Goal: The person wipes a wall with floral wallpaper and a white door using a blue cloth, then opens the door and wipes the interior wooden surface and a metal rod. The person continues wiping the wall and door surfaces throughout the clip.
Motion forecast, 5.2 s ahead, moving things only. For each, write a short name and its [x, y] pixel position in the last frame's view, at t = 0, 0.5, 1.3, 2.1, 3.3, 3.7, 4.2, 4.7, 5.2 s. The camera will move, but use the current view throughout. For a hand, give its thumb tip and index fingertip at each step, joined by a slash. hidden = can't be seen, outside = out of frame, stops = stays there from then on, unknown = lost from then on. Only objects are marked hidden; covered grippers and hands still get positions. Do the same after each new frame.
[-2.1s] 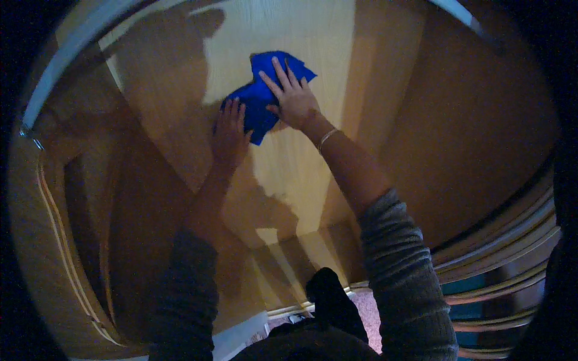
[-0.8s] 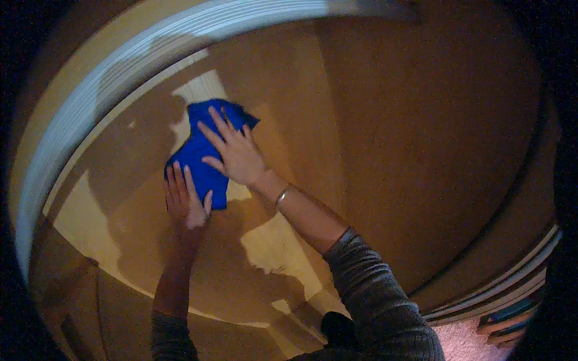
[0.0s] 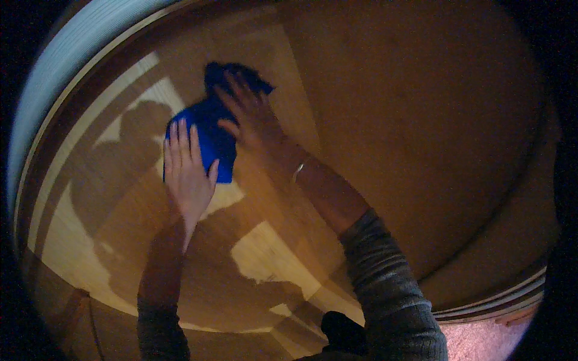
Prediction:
blue cloth: [214, 122] [297, 149] [256, 182] [293, 237] [222, 267] [179, 258] [213, 276] [232, 207] [283, 200]
left hand: [217, 160]/[194, 126] [288, 173]/[286, 139] [251, 219]/[238, 193] [277, 253]/[281, 239] [222, 280]/[213, 272] [196, 280]/[175, 278] [225, 290]/[208, 285] [243, 218]/[229, 204] [273, 208]/[275, 191]
right hand: [222, 127]/[221, 91] [301, 157]/[310, 135] [253, 186]/[266, 155] [290, 239]/[303, 224] [232, 274]/[221, 262] [187, 271]/[171, 264] [222, 275]/[207, 272] [256, 207]/[247, 195] [292, 214]/[286, 200]

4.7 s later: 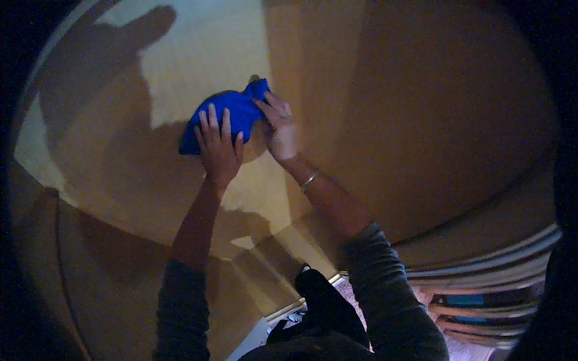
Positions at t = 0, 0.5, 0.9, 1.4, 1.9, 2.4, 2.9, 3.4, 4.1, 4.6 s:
blue cloth: [228, 115] [320, 113] [325, 120] [343, 110] [368, 109] [410, 142] [394, 162] [407, 202] [415, 219] [437, 227]
left hand: [240, 133]/[224, 109] [308, 121]/[308, 99] [307, 115]/[318, 108] [335, 109]/[322, 100] [382, 116]/[371, 99] [421, 166]/[426, 153] [412, 178]/[407, 160] [416, 226]/[421, 214] [419, 242]/[426, 230] [436, 246]/[432, 231]
right hand: [263, 120]/[257, 99] [325, 139]/[323, 116] [342, 142]/[343, 114] [389, 150]/[410, 134] [404, 184]/[427, 188] unknown

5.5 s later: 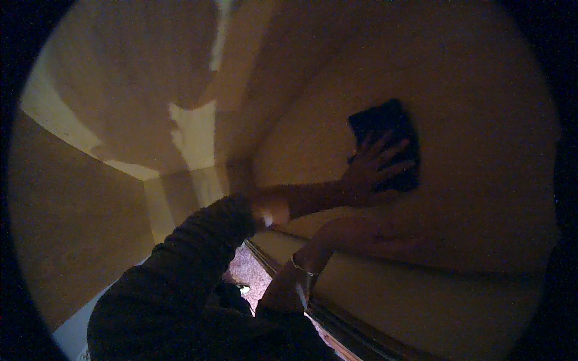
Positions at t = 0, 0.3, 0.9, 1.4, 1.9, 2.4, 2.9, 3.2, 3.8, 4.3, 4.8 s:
blue cloth: [387, 144] [424, 101] [402, 120] [172, 38] [107, 19] hidden [38, 102] hidden [32, 183] [49, 266] hidden
left hand: [397, 186]/[409, 157] [431, 155]/[444, 119] [388, 193]/[419, 178] [206, 66]/[232, 48] [124, 32]/[135, 4] unknown

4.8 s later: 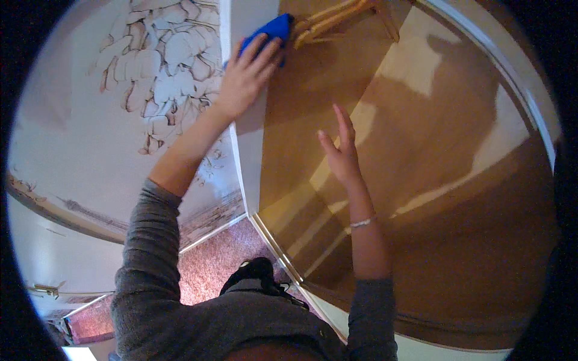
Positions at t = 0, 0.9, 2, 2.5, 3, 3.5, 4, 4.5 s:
blue cloth: [268, 38] [182, 165] [233, 168] [297, 59] [258, 39] [237, 51] [244, 98] [185, 61]
left hand: [265, 81]/[277, 62] [171, 143]/[178, 140] [223, 150]/[221, 147] [200, 157]/[202, 160] [169, 205]/[173, 208] [161, 217]/[165, 219] [159, 229]/[163, 231] [150, 184]/[145, 178]
right hand: [321, 133]/[338, 107] [192, 167]/[203, 135] [239, 153]/[245, 125] [275, 73]/[286, 68] [224, 53]/[235, 27] [219, 68]/[208, 44] [233, 108]/[221, 92] [165, 78]/[167, 52]

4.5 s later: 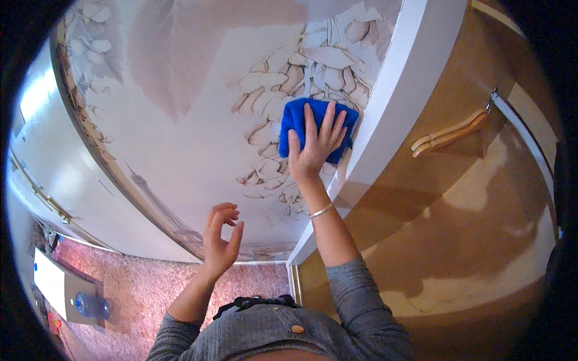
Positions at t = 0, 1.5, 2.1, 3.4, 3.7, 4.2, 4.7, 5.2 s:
blue cloth: [316, 129] [252, 134] [210, 148] [196, 156] [196, 156] [196, 155] [185, 144] [210, 127]
pale green sliding wardrobe door: hidden hidden outside outside outside outside [471, 288] [446, 222]
left hand: [237, 225]/[235, 218] [158, 235]/[150, 227] [214, 170]/[208, 148] [215, 168]/[201, 151] [215, 168]/[202, 151] [217, 168]/[205, 151] [218, 156]/[197, 137] [234, 133]/[229, 110]
right hand: [290, 135]/[301, 110] [233, 142]/[245, 119] [263, 200]/[261, 179] outside [322, 356]/[328, 353] [366, 300]/[384, 296] [370, 250]/[401, 247] [344, 198]/[372, 187]

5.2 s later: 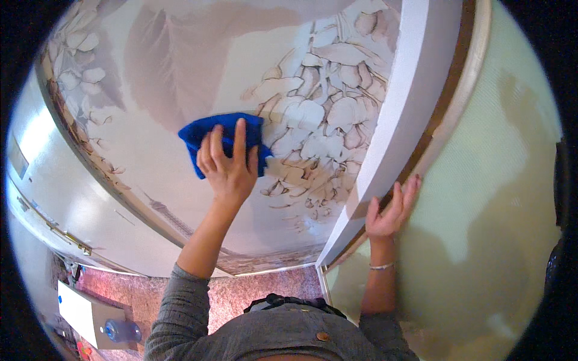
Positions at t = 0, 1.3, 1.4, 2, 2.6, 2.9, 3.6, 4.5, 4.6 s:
blue cloth: [226, 144] [276, 136] [276, 138] [318, 99] [273, 174] [224, 173] [281, 128] [285, 177] [250, 181]
pale green sliding wardrobe door: [479, 208] [414, 210] stops
left hand: [251, 146]/[243, 124] [291, 149]/[289, 126] [278, 150]/[282, 125] [303, 123]/[308, 95] [262, 190]/[258, 173] [220, 189]/[208, 173] [271, 151]/[266, 125] [272, 201]/[274, 182] [243, 201]/[240, 183]
right hand: [373, 196]/[400, 181] [314, 157]/[322, 132] [302, 163]/[306, 137] [315, 111]/[323, 85] [268, 191]/[263, 176] [222, 191]/[212, 175] [281, 146]/[273, 126] [273, 198]/[283, 178] [243, 200]/[244, 183]

